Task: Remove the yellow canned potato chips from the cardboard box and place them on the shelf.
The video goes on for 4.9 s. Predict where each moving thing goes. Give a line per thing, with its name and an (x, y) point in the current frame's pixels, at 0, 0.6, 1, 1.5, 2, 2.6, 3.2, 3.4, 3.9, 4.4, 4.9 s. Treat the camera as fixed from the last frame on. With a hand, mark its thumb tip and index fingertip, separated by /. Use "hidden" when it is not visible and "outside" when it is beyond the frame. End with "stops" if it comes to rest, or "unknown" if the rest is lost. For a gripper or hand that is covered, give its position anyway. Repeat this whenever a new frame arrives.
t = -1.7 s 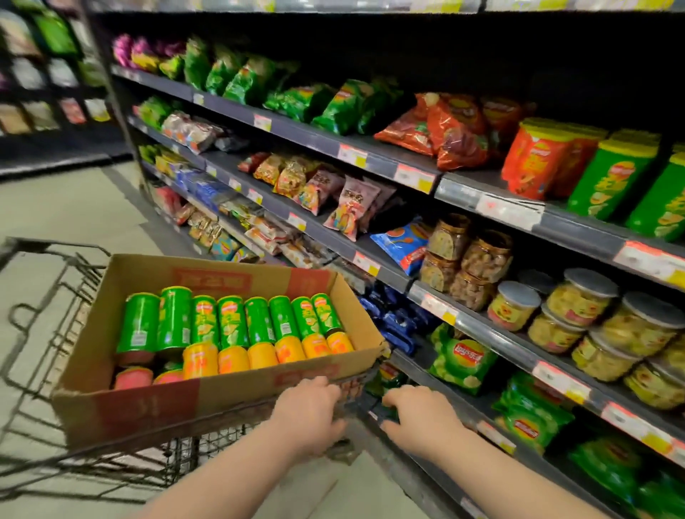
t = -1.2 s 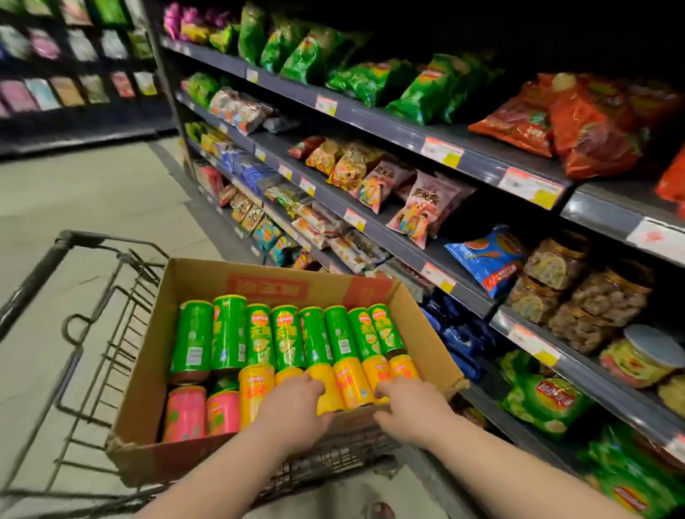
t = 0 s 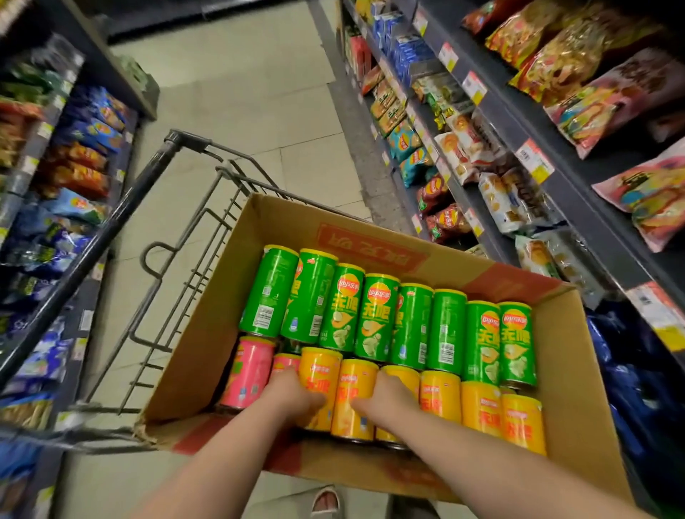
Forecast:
yellow Lay's chip can: (318, 387) (316, 387) (335, 376) (386, 489) outside hidden hidden hidden hidden hidden hidden
yellow Lay's chip can: (354, 399) (355, 399) (391, 402) outside outside hidden hidden hidden hidden hidden hidden
left hand: (326, 397)/(301, 380) (331, 395)/(296, 372) (350, 388)/(324, 361) outside/(384, 428) outside unknown
right hand: (349, 398)/(374, 379) (337, 397)/(381, 366) (381, 397)/(420, 360) outside/(546, 512) outside unknown

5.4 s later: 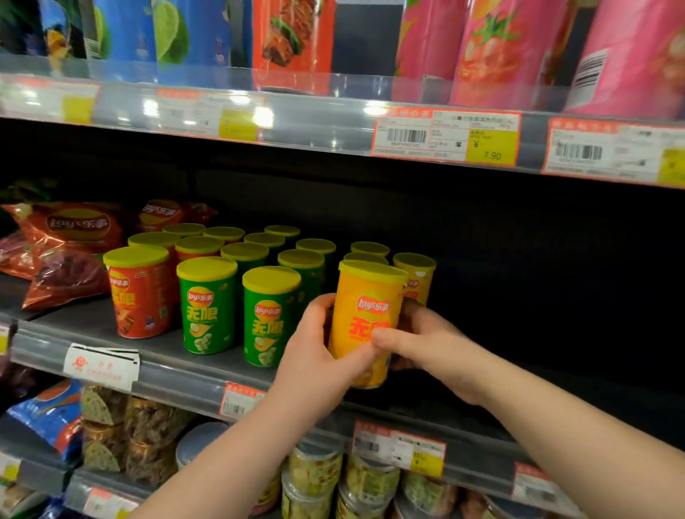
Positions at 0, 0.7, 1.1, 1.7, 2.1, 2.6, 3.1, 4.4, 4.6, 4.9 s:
yellow Lay's chip can: (365, 322) (411, 305) (412, 296) (408, 296) (407, 303) (404, 295) (409, 294) stops
yellow Lay's chip can: (364, 260) (364, 260) (364, 260) (364, 260) (358, 288) (364, 286) stops
left hand: (395, 343)/(351, 296) (372, 373)/(359, 361) (372, 373)/(359, 359) (371, 373)/(360, 359) (373, 373)/(359, 362) (371, 377)/(356, 379) (372, 378)/(358, 381) (338, 502)/(327, 478) outside outside
right hand: (366, 338)/(363, 299) (397, 325)/(425, 296) (399, 316)/(424, 292) (392, 284)/(419, 243) (355, 279)/(360, 249) (377, 285)/(388, 240) (402, 299)/(412, 255) (350, 482)/(363, 445) outside/(338, 501) outside

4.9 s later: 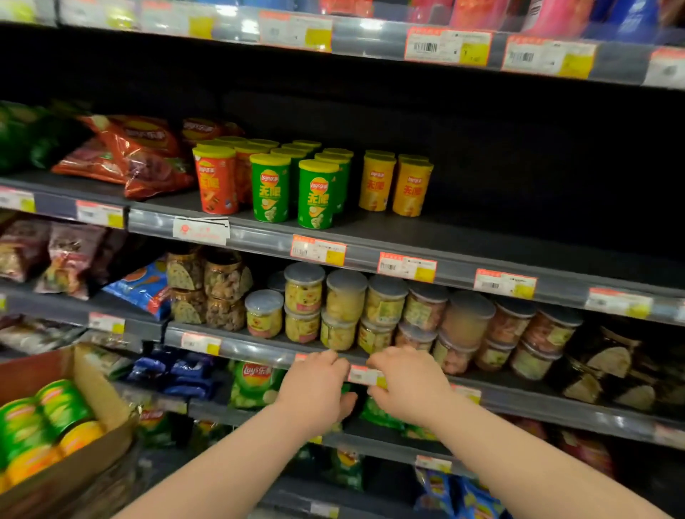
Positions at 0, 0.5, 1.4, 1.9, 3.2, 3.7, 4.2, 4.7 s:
left hand: (357, 388)/(347, 365) outside/(255, 493) outside outside outside outside outside outside
right hand: (367, 381)/(367, 358) (309, 517)/(310, 479) outside outside outside outside outside outside

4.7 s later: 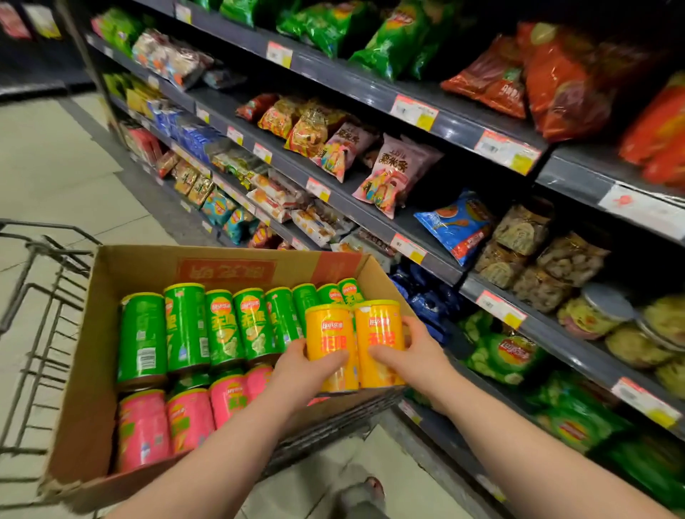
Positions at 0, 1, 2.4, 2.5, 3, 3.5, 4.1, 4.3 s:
yellow Lay's chip can: (332, 349) outside outside outside outside outside outside outside
yellow Lay's chip can: (380, 344) outside outside outside outside outside outside outside
left hand: (354, 351)/(325, 343) outside outside outside outside outside outside outside
right hand: (365, 347)/(393, 316) outside outside outside outside outside outside outside

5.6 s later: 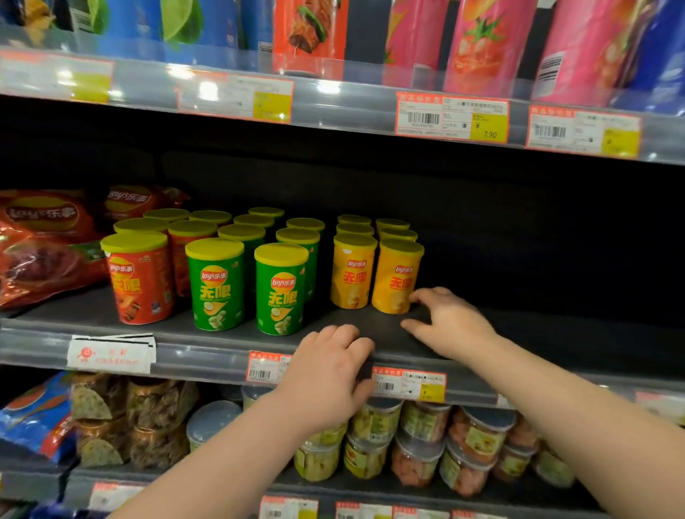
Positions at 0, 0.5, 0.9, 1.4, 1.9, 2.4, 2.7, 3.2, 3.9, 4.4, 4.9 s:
left hand: (377, 381)/(368, 351) (354, 464)/(349, 424) outside outside outside outside outside outside outside outside outside
right hand: (398, 317)/(405, 292) (368, 441)/(374, 415) outside outside outside outside outside outside outside outside outside

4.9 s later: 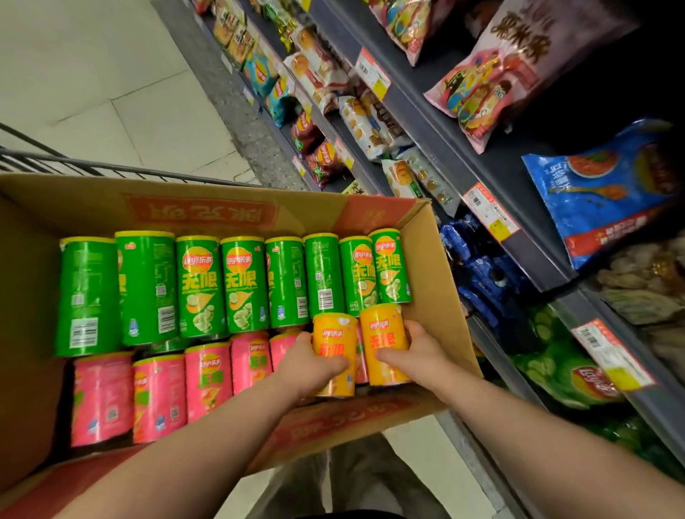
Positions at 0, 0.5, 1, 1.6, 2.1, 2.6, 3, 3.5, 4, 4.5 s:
yellow Lay's chip can: (335, 355) (307, 368) (351, 459) outside hidden hidden hidden hidden hidden hidden
yellow Lay's chip can: (385, 345) (377, 373) (442, 494) outside hidden hidden hidden hidden hidden hidden
left hand: (354, 360)/(324, 342) (324, 379)/(294, 337) (379, 499)/(342, 402) outside unknown
right hand: (374, 351)/(396, 319) (360, 383)/(402, 336) (420, 507)/(487, 445) outside unknown

